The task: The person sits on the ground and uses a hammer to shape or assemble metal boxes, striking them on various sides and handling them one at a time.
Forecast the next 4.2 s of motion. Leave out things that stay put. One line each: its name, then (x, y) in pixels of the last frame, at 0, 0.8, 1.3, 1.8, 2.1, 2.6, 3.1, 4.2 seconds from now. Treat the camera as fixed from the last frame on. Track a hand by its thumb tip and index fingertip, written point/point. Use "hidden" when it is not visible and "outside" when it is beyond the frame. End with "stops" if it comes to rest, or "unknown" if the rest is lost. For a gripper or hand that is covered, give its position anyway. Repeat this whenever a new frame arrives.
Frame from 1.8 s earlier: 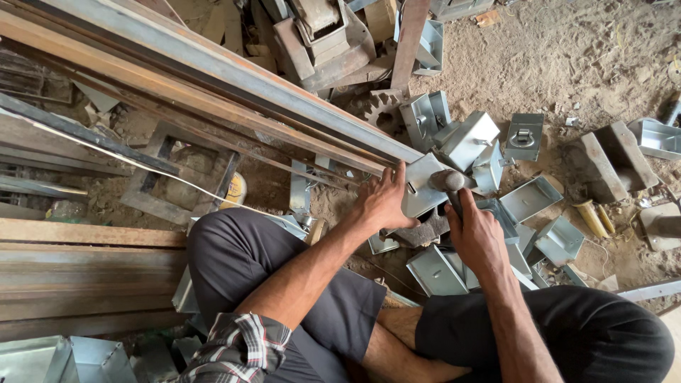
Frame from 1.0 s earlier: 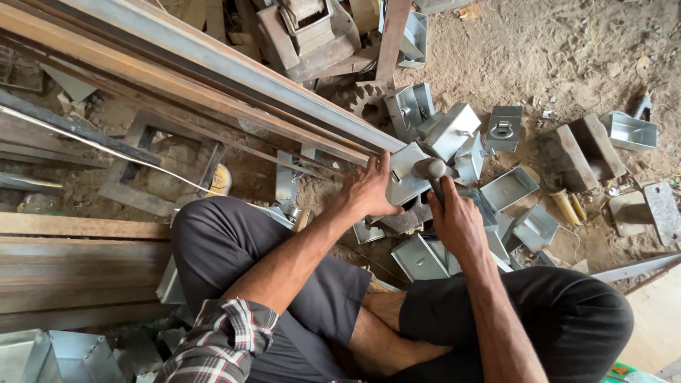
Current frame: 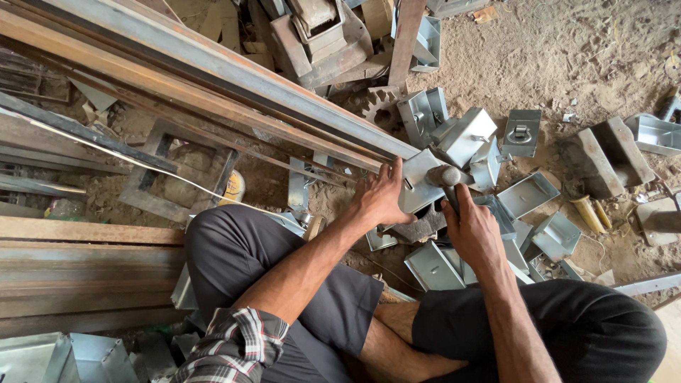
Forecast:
steel hammer with dark handle: (449, 190) (449, 190) (450, 190) (449, 190) (450, 189) (450, 191) (466, 187) (504, 180)
left hand: (413, 225)/(393, 155) (414, 225)/(394, 156) (413, 226)/(394, 156) (413, 225)/(392, 155) (413, 225)/(393, 155) (413, 225)/(392, 158) (403, 218)/(408, 153) (434, 207)/(399, 182)
right hand: (443, 204)/(454, 196) (444, 205)/(454, 197) (443, 205)/(454, 197) (442, 203)/(453, 193) (442, 204)/(453, 193) (440, 202)/(451, 196) (460, 195)/(469, 183) (497, 184)/(512, 176)

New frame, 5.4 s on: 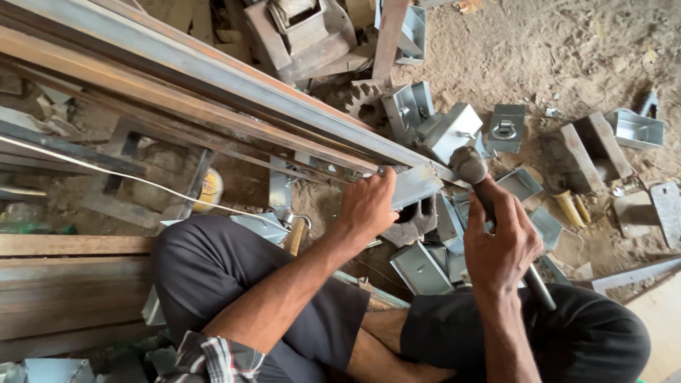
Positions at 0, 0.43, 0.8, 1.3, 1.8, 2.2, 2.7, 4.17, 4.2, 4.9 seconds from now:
steel hammer with dark handle: (479, 186) (476, 190) (459, 182) (515, 212) (506, 214) (467, 243) (458, 245) (462, 256) (464, 255) (490, 245)
galvanized metal box with slot: (411, 187) (413, 188) (414, 190) (417, 219) (414, 166) (414, 191) stops
left hand: (400, 210)/(385, 173) (392, 211)/(384, 174) (412, 220)/(391, 183) (421, 246)/(398, 182) (432, 206)/(382, 152) (432, 226)/(392, 170) (428, 226)/(388, 175) stops
right hand: (476, 198)/(484, 183) (469, 199)/(479, 183) (460, 194)/(467, 176) (523, 225)/(524, 211) (505, 225)/(512, 211) (453, 256)/(480, 237) (445, 264)/(474, 240) (453, 272)/(475, 243) (453, 274)/(476, 244) (471, 262)/(502, 236)

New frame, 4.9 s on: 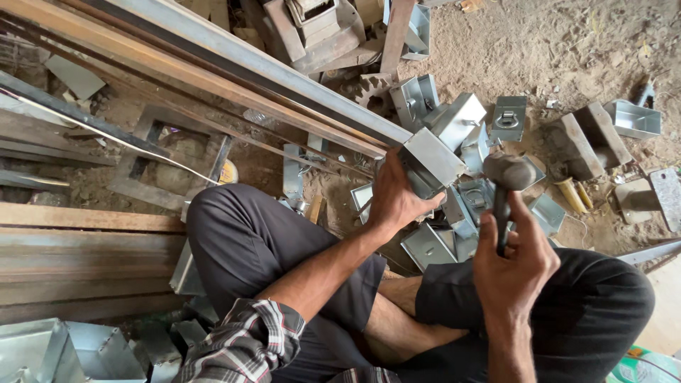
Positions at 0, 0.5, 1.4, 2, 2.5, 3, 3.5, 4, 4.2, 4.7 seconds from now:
steel hammer with dark handle: (502, 197) (489, 214) (464, 191) (502, 200) (527, 209) (526, 207) (509, 208) (501, 208) (487, 206) (477, 200)
galvanized metal box with slot: (430, 163) (430, 162) (424, 161) (418, 155) (413, 197) (406, 193) (410, 187) (413, 183) (410, 179) (408, 169)
left hand: (442, 194)/(404, 147) (442, 196)/(403, 147) (441, 192)/(403, 146) (428, 164)/(393, 133) (405, 205)/(434, 180) (404, 195)/(419, 188) (400, 202)/(447, 184) (405, 170)/(413, 132) (405, 166)/(373, 141) (404, 152)/(389, 128)
right hand: (485, 215)/(513, 187) (478, 225)/(499, 206) (456, 215)/(470, 180) (498, 216)/(512, 192) (521, 218)/(536, 203) (517, 220)/(533, 203) (501, 218)/(519, 202) (489, 219)/(510, 201) (475, 222)/(495, 199) (465, 213)/(483, 195)

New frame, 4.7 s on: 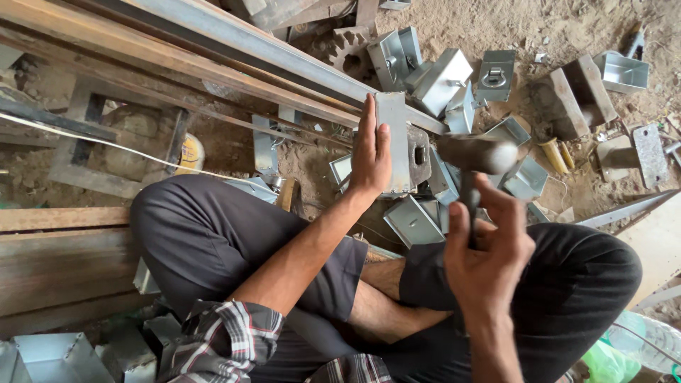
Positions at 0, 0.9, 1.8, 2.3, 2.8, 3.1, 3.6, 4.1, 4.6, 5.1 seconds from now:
steel hammer with dark handle: (470, 186) (438, 170) (445, 141) (468, 120) (448, 114) (499, 126) (522, 169) (518, 223) (500, 225) (494, 228)
galvanized metal box with slot: (389, 144) (391, 144) (392, 143) (389, 151) (395, 145) (396, 139) (392, 140) (402, 128) (401, 117) (420, 137)
left hand: (385, 124)/(368, 95) (386, 125)/(371, 95) (390, 128)/(376, 95) (392, 129)/(378, 96) (393, 130)/(379, 97) (391, 127)/(378, 96) (386, 129)/(371, 97) (390, 119)/(393, 114) (354, 110)/(403, 108) (416, 157)/(444, 126)
right hand: (456, 202)/(477, 181) (430, 186)/(447, 160) (430, 159)/(448, 125) (450, 133)/(478, 105) (440, 143)/(457, 113) (480, 153)/(508, 128) (493, 192)/(532, 169) (495, 230)/(532, 214) (478, 234)/(509, 218) (472, 238)/(502, 221)

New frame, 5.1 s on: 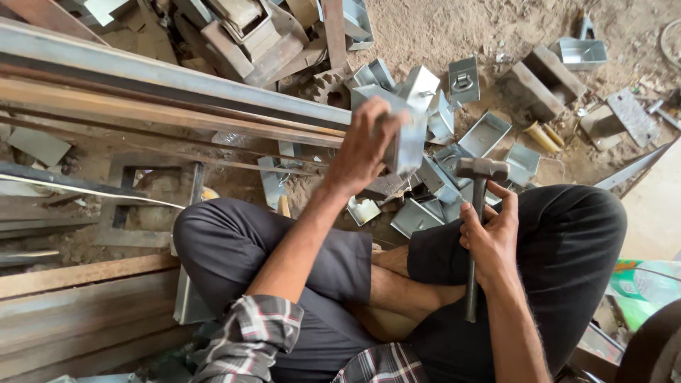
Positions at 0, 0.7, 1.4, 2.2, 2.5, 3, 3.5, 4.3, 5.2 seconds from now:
steel hammer with dark handle: (479, 193) (482, 181) (426, 151) (457, 122) (425, 117) (454, 97) (464, 174) (462, 174) (450, 164)
galvanized metal box with slot: (392, 131) (382, 142) (382, 142) (385, 139) (382, 143) (381, 145) (364, 152) (371, 121) (393, 147)
left hand: (397, 151)/(403, 114) (377, 165)/(388, 161) (376, 141)/(359, 118) (376, 139)/(362, 115) (376, 140)/(363, 117) (376, 143)/(363, 119) (359, 148)/(338, 138) (331, 120)/(377, 116) (396, 187)/(372, 129)
right hand: (462, 206)/(485, 186) (472, 195)/(486, 175) (423, 177)/(420, 138) (454, 152)/(462, 117) (423, 139)/(427, 106) (451, 119)/(464, 83) (462, 182)/(468, 167) (465, 178)/(459, 169) (451, 175)/(454, 161)

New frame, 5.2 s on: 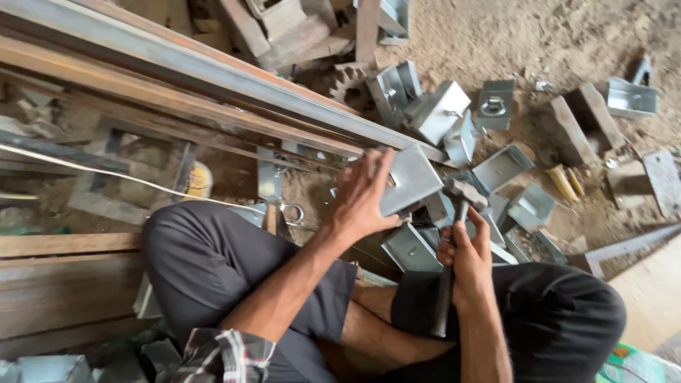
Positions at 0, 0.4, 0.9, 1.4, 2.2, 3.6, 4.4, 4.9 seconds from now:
steel hammer with dark handle: (461, 212) (441, 198) (460, 228) (431, 223) (440, 215) (451, 160) (432, 140) (416, 161)
galvanized metal box with slot: (404, 180) (400, 179) (395, 185) (360, 179) (380, 174) (401, 164) (399, 165) (398, 170)
left hand: (397, 223)/(386, 156) (394, 220)/(370, 161) (388, 219)/(369, 160) (349, 151)/(350, 160) (362, 151)/(372, 173) (395, 204)/(367, 158) stops
right hand: (459, 225)/(465, 209) (436, 218)/(449, 190) (443, 229)/(442, 229) (412, 230)/(420, 218) (423, 223)/(429, 212) (439, 177)/(450, 158) (424, 159)/(432, 144) (410, 177)/(417, 158)

